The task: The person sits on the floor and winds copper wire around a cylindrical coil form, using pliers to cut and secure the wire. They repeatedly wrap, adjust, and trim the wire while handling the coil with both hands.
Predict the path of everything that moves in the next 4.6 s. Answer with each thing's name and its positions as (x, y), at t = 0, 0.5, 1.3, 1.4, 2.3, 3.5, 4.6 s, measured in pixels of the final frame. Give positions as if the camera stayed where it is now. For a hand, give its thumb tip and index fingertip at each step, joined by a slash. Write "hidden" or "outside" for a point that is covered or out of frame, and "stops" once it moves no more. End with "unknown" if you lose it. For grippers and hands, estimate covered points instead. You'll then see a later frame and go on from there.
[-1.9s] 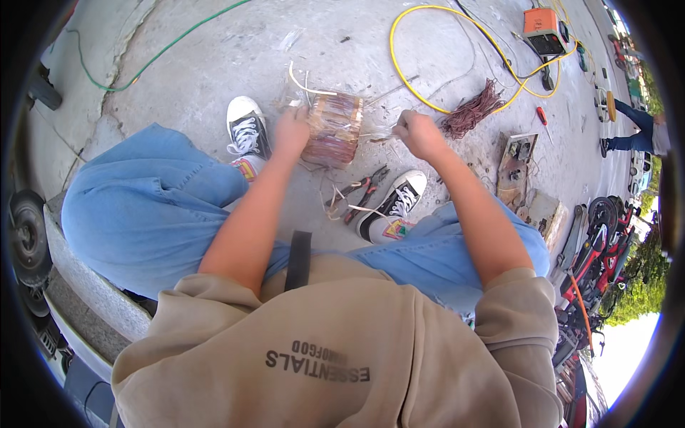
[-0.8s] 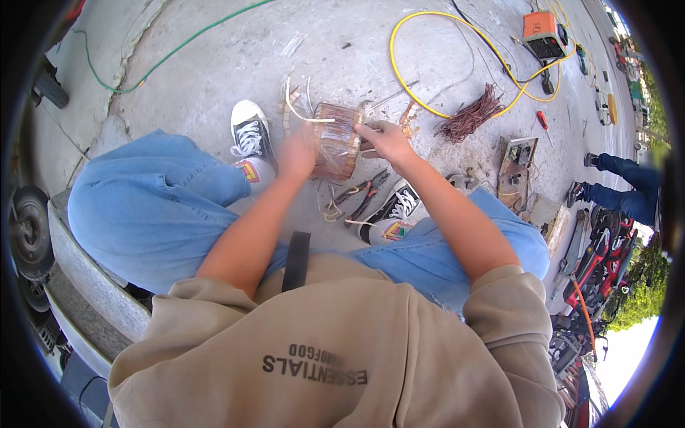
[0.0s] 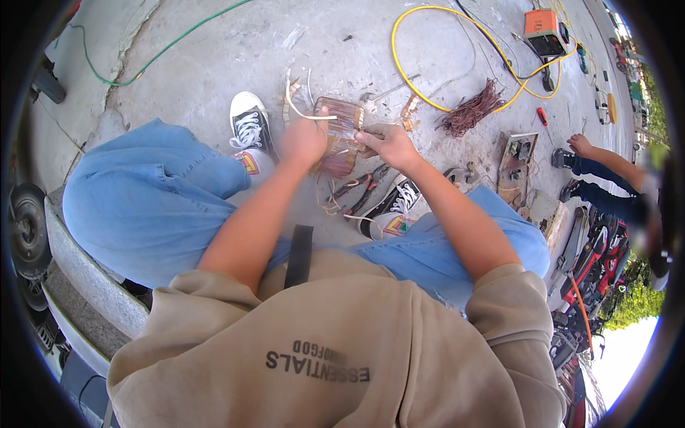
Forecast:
copper wire coil with leads: (336, 136) (334, 136) (335, 137) (334, 138) (334, 117) (338, 128) (343, 128)
left hand: (324, 110)/(315, 123) (307, 108)/(303, 114) (321, 116)/(313, 121) (328, 116)/(317, 118) (312, 91)/(315, 106) (306, 105)/(315, 107) (330, 98)/(320, 99)
right hand: (357, 135)/(360, 140) (397, 106)/(401, 114) (354, 118)/(359, 129) (356, 117)/(358, 129) (350, 114)/(350, 125) (353, 141)/(363, 132) (346, 190)/(336, 175)

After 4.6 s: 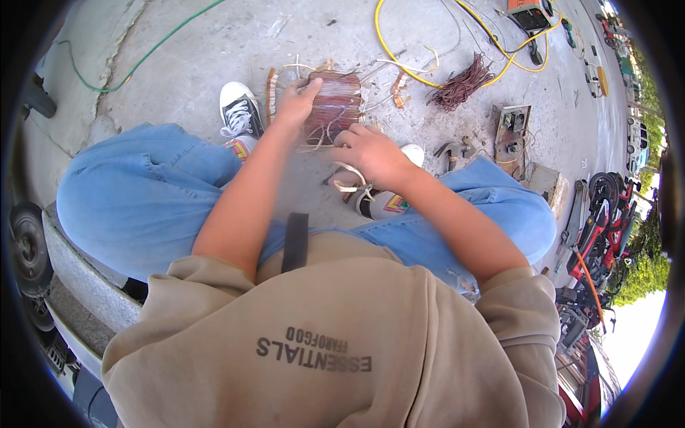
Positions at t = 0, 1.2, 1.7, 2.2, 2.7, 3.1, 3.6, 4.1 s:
copper wire coil with leads: (333, 107) (331, 118) (331, 100) (334, 89) (337, 79) stops
left hand: (317, 80)/(308, 84) (331, 163)/(330, 174) (316, 125)/(318, 134) (331, 40)/(339, 45) (326, 8)/(335, 9) (310, 8)/(321, 10) (315, 5)/(324, 10) (309, 31)/(312, 39)
right hand: (341, 167)/(329, 153) (360, 87)/(359, 89) (364, 49)/(364, 56) (383, 63)/(391, 58) (347, 79)/(354, 78) (344, 139)/(338, 131) (361, 79)/(371, 79) (452, 75)/(460, 83)

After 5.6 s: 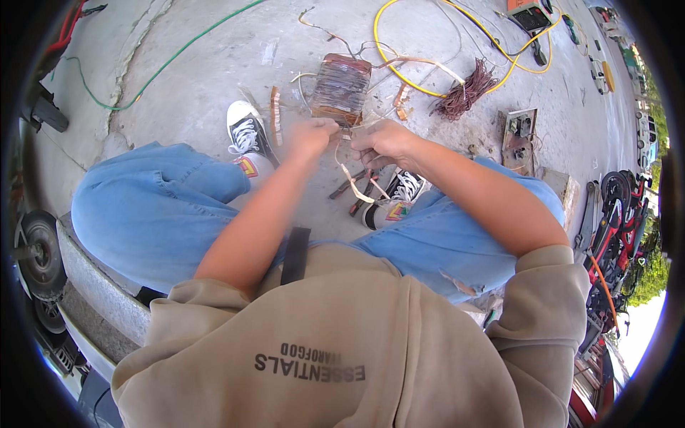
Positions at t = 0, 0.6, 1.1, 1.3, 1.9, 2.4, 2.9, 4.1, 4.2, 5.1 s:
copper wire coil with leads: (340, 90) (342, 89) (340, 88) (339, 84) (340, 77) (345, 65) (348, 67) (342, 70) (341, 70) (347, 68)
left hand: (335, 119)/(335, 121) (340, 112)/(344, 114) (352, 110)/(363, 117) (350, 104)/(360, 112) (355, 99)/(360, 102) (372, 75)/(374, 86) (408, 96)/(410, 107) (332, 55)/(315, 62) (330, 54)/(315, 62) (347, 59)/(342, 57)
right hand: (351, 144)/(352, 150) (371, 155)/(375, 166) (399, 157)/(393, 178) (402, 160)/(397, 180) (451, 79)/(442, 98) (453, 46)/(440, 61) (363, 139)/(365, 145) (369, 76)/(372, 85) (368, 77)/(369, 86) (371, 79)/(374, 82)

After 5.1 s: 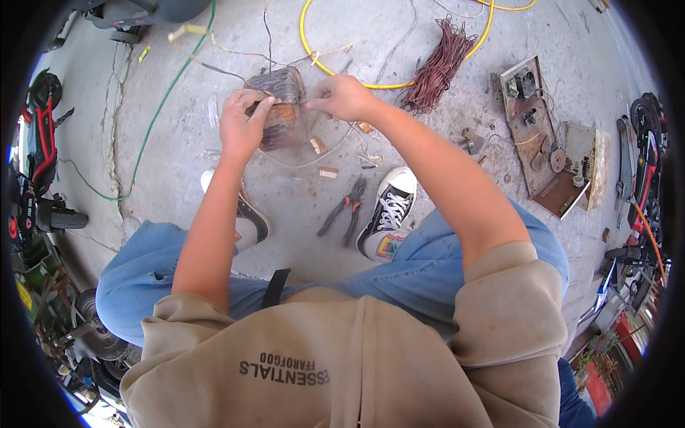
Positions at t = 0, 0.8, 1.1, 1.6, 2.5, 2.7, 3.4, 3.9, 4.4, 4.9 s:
copper wire coil with leads: (277, 108) (275, 112) (279, 109) (281, 105) (287, 133) (287, 134) (290, 142) (279, 150) (304, 178) (308, 184)
left hand: (271, 101)/(267, 99) (262, 94)/(266, 87) (264, 112)/(255, 102) (286, 102)/(271, 104) (270, 120)/(283, 128) (267, 123)/(282, 130) (266, 125)/(287, 137) (254, 146)/(273, 146) (286, 156)/(293, 164) (273, 175)/(279, 171)
right hand: (309, 106)/(317, 106) (270, 80)/(275, 75) (288, 67)/(291, 72) (309, 121)/(299, 118) (305, 141)/(301, 130) (287, 121)/(291, 111) (289, 126)/(290, 121) (289, 167)/(284, 162) (331, 226)/(330, 219) (308, 190)/(321, 184)

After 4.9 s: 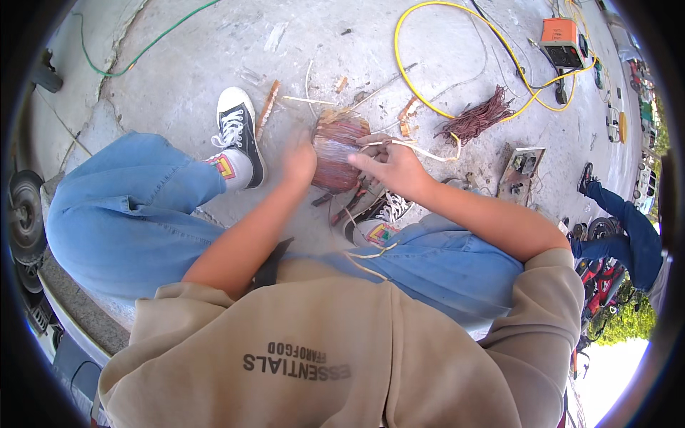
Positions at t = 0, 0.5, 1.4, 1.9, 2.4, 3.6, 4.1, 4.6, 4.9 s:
copper wire coil with leads: (339, 153) (339, 156) (336, 163) (336, 158) (334, 169) (338, 169) (339, 170) (343, 175) (345, 175)
white insulation sleeve: hidden hidden (365, 216) (401, 200) (399, 194) (415, 167) (409, 186) (409, 206) (406, 205)
left hand: (303, 127)/(303, 127) (358, 145)/(366, 133) (348, 117)/(353, 124) (326, 167)/(325, 163) (369, 206)/(371, 194) (411, 187)/(404, 188) (399, 203)/(394, 197) (398, 216)/(397, 207) (395, 213)/(396, 203)
right hand: (354, 159)/(360, 159) (364, 153)/(365, 149) (349, 232)/(335, 221) (365, 204)/(363, 195) (387, 206)/(377, 197) (420, 172)/(421, 176) (418, 179)/(415, 189) (417, 195)/(419, 205) (416, 199)/(418, 208)

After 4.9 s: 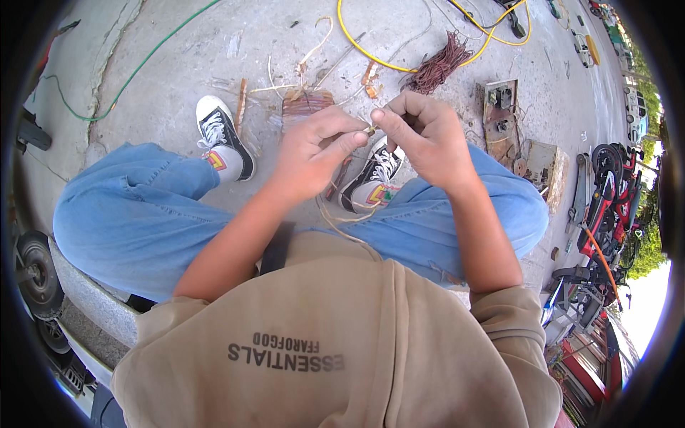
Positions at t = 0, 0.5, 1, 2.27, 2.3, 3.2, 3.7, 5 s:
white insulation sleeve: (372, 128) (366, 130) (351, 112) (386, 136) (389, 142) (401, 157) (440, 45) hidden
left hand: (364, 139)/(365, 133) (358, 140)/(361, 133) (326, 121)/(340, 116) (352, 147)/(355, 138) (352, 153)/(358, 144) (360, 165)/(356, 161) (337, 127)/(338, 135) (312, 133)/(325, 117)
right hand: (377, 116)/(384, 127) (382, 122)/(368, 110) (342, 127)/(337, 125) (394, 137)/(401, 129) (388, 146)/(395, 137) (379, 160)/(389, 159) (464, 72)/(464, 61) (327, 126)/(334, 125)

